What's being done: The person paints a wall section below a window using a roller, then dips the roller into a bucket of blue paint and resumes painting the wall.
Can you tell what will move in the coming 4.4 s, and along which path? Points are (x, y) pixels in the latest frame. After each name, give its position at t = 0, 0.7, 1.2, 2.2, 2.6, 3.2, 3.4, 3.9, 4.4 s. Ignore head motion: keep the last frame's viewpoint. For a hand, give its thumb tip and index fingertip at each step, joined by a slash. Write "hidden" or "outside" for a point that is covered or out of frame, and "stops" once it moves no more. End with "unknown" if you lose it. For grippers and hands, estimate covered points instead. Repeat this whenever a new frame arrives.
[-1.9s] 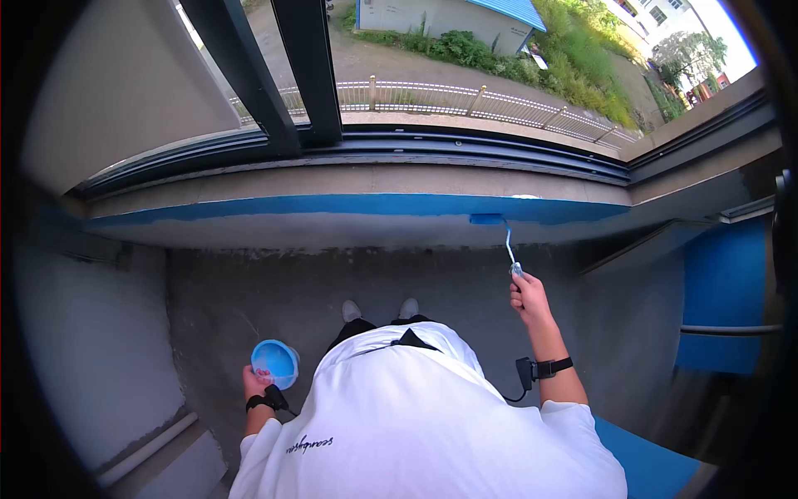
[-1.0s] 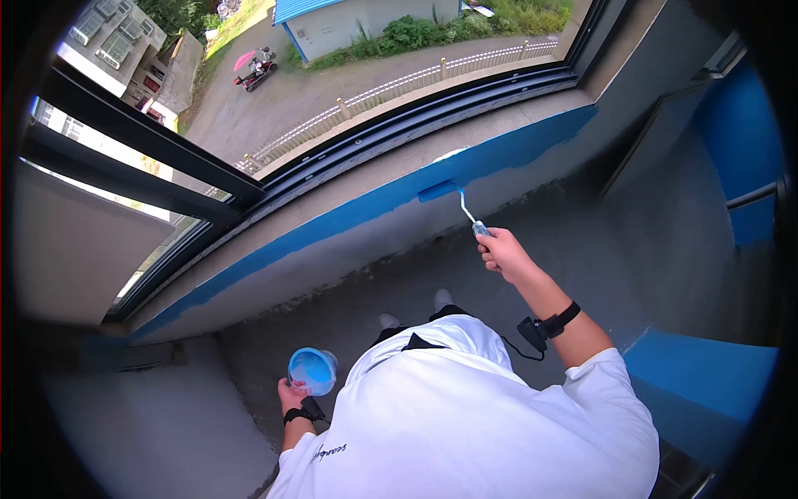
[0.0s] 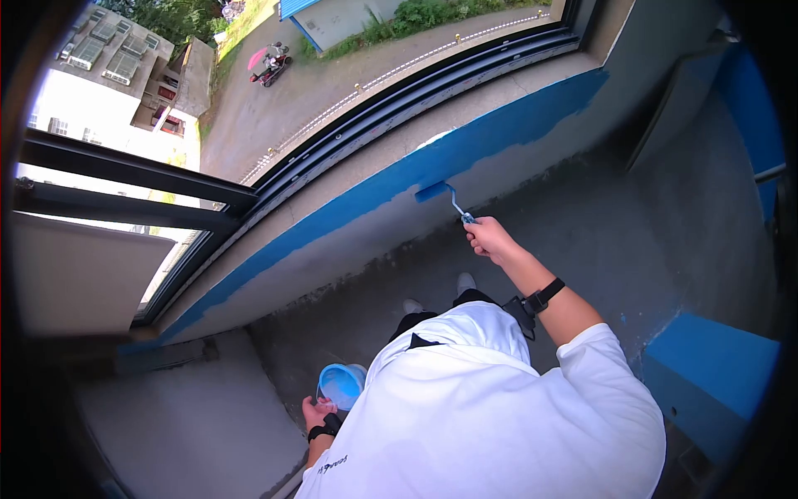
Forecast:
small blue paint roller: (453, 201) (459, 193) (444, 203) (407, 227) (349, 283) (332, 307) (341, 305) (350, 301) (356, 302)
plastic bucket of blue paint: (340, 385) (342, 385) (338, 390) (314, 368) (291, 352) (313, 320) (322, 314) (325, 311) (309, 310)
left hand: (308, 397)/(317, 402) (309, 401)/(320, 405) (308, 400)/(318, 403) (296, 369)/(302, 373) (277, 354)/(287, 358) (297, 318)/(308, 325) (308, 315)/(318, 322) (312, 312)/(318, 322) (301, 312)/(308, 320)
right hand: (466, 225)/(470, 231) (476, 215)/(478, 221) (466, 238)/(466, 243) (436, 256)/(437, 262) (384, 298)/(395, 294) (366, 311)/(374, 304) (369, 312)/(379, 304) (388, 313)/(398, 309) (399, 319)/(408, 311)

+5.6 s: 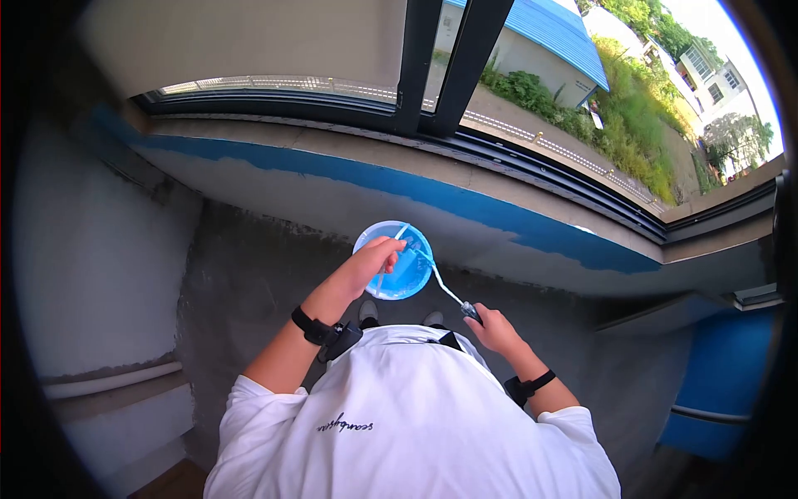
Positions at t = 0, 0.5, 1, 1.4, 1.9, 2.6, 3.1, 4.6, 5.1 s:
small blue paint roller: (438, 277) (422, 277) (411, 284) (421, 287) (452, 284) (483, 291) (527, 286) (567, 268) (534, 264)
plastic bucket of blue paint: (394, 261) (365, 256) (344, 253) (352, 252) (401, 254) (460, 266) (485, 271) (297, 359) (299, 407)
left hand: (399, 242)/(400, 253) (377, 239)/(371, 250) (367, 241)/(359, 252) (374, 238)/(367, 250) (412, 238)/(414, 247) (470, 251)/(469, 258) (484, 251)/(482, 257) (267, 355)/(272, 363) (269, 414)/(269, 414)
right hand: (470, 322)/(477, 319) (451, 323)/(459, 321) (435, 332)/(443, 330) (441, 337)/(448, 335) (473, 338)/(480, 337) (500, 341)/(505, 339) (530, 336)/(531, 341) (568, 298)/(562, 305) (538, 284)/(535, 292)

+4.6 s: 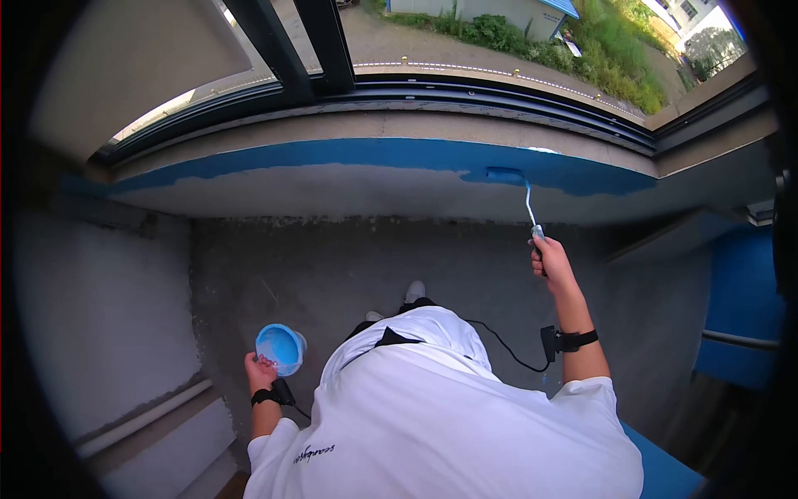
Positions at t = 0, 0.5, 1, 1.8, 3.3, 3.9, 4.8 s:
small blue paint roller: (527, 200) (493, 202) (498, 197) (497, 194) (443, 200) (449, 202) (538, 202)
plastic bucket of blue paint: (281, 349) (299, 395) (286, 375) (289, 377) (260, 327) (262, 347) (270, 348)
left hand: (252, 351)/(258, 357) (271, 408)/(273, 407) (255, 389)/(267, 392) (249, 384)/(261, 390) (234, 325)/(241, 331) (236, 353)/(245, 358) (236, 357)/(246, 363)
right hand: (536, 236)/(532, 245) (503, 225)/(501, 234) (513, 232)/(508, 236) (511, 234)/(504, 233) (456, 239)/(451, 239) (458, 233)/(452, 234) (539, 246)/(533, 244)

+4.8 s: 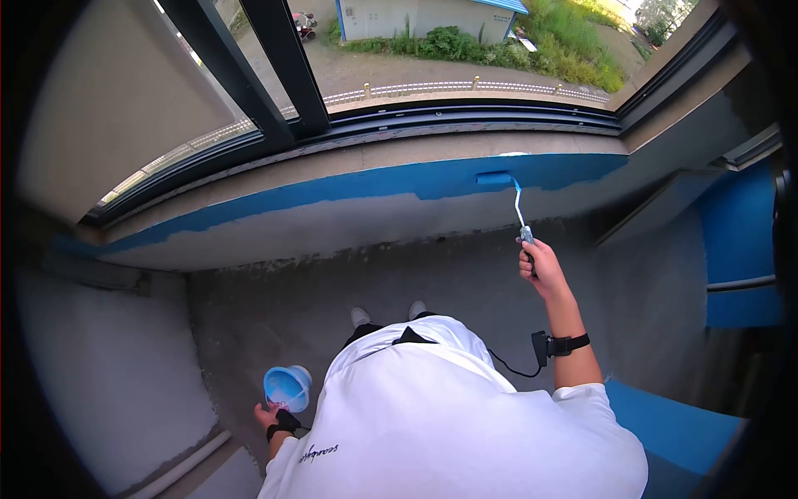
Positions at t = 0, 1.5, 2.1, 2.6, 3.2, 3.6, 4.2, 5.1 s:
small blue paint roller: (516, 203) (502, 203) (461, 212) (433, 211) (406, 219) (400, 224) (391, 223) (376, 229)
plastic bucket of blue paint: (287, 388) (311, 408) (311, 413) (300, 406) (274, 386) (280, 388) stops
left hand: (255, 402)/(266, 406) (276, 431)/(291, 433) (274, 430)/(288, 432) (267, 422)/(281, 425) (252, 396)/(262, 400) (257, 398)/(267, 401) (261, 407)/(271, 408) (259, 405)/(266, 407)
right hand: (525, 244)/(520, 242) (515, 233)/(510, 235) (476, 236)/(471, 239) (443, 247)/(438, 248) (426, 253)/(420, 255) (413, 244)/(409, 247) (412, 249)/(404, 251) (392, 250)/(386, 252)

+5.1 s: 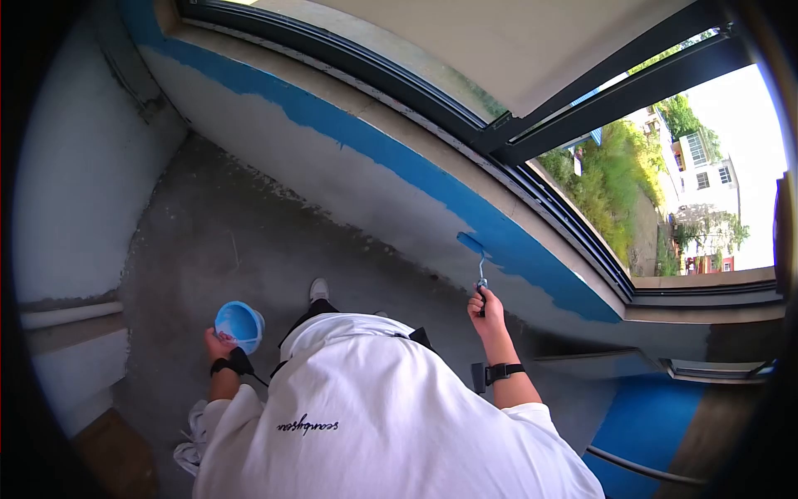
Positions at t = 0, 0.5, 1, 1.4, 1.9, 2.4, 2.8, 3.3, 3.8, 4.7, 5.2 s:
small blue paint roller: (481, 263) (502, 265) (483, 262) (481, 260) (488, 263) (495, 267) (480, 264) (484, 266) (472, 257) (476, 254) (489, 265)
plastic bucket of blue paint: (238, 327) (232, 324) (230, 315) (227, 304) (217, 297) (225, 315) (226, 328) (223, 344) (212, 317) (195, 263) (190, 286)
left hand: (209, 326)/(217, 333) (205, 322)/(213, 329) (204, 311)/(210, 319) (202, 297)/(206, 306) (193, 292)/(197, 300) (185, 305)/(195, 318) (182, 318)/(194, 330) (179, 335)/(189, 347) (175, 306)/(186, 318) (165, 251)/(170, 263) (153, 261)/(158, 276)
right hand: (482, 287)/(477, 285) (502, 304)/(493, 300) (483, 295)/(475, 292) (480, 289)/(472, 287) (482, 295)/(476, 292) (482, 300)/(477, 298) (469, 286)/(464, 288) (479, 298)/(472, 296) (468, 282)/(460, 284) (469, 279)/(460, 282) (476, 296)/(468, 298)

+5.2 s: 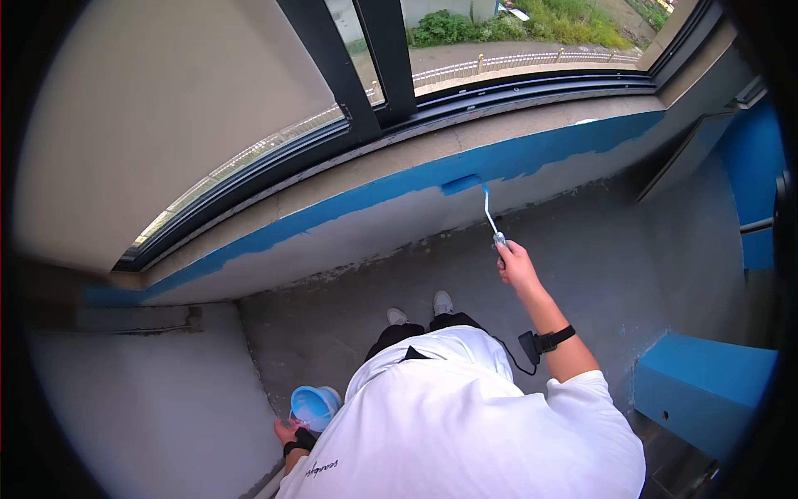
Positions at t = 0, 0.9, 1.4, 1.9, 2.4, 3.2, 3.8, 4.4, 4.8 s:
small blue paint roller: (486, 206) (502, 199) (496, 207) (503, 201) (523, 194) (491, 208) (445, 216) stops
plastic bucket of blue paint: (314, 408) (322, 407) (326, 413) (314, 408) (326, 433) (321, 421) (329, 423) (304, 401) (308, 399)
left hand: (276, 416)/(288, 421) (280, 428)/(294, 430) (282, 426)/(296, 431) (275, 433)/(290, 434) (284, 454)/(298, 457) (283, 445)/(296, 446) (298, 440)/(309, 439) (281, 417)/(291, 418) (284, 411)/(294, 412)
right hand: (501, 243)/(496, 250) (516, 235)/(510, 243) (510, 235)/(505, 240) (514, 227)/(511, 232) (536, 225)/(532, 230) (507, 245)/(500, 251) (461, 241)/(456, 248) stops

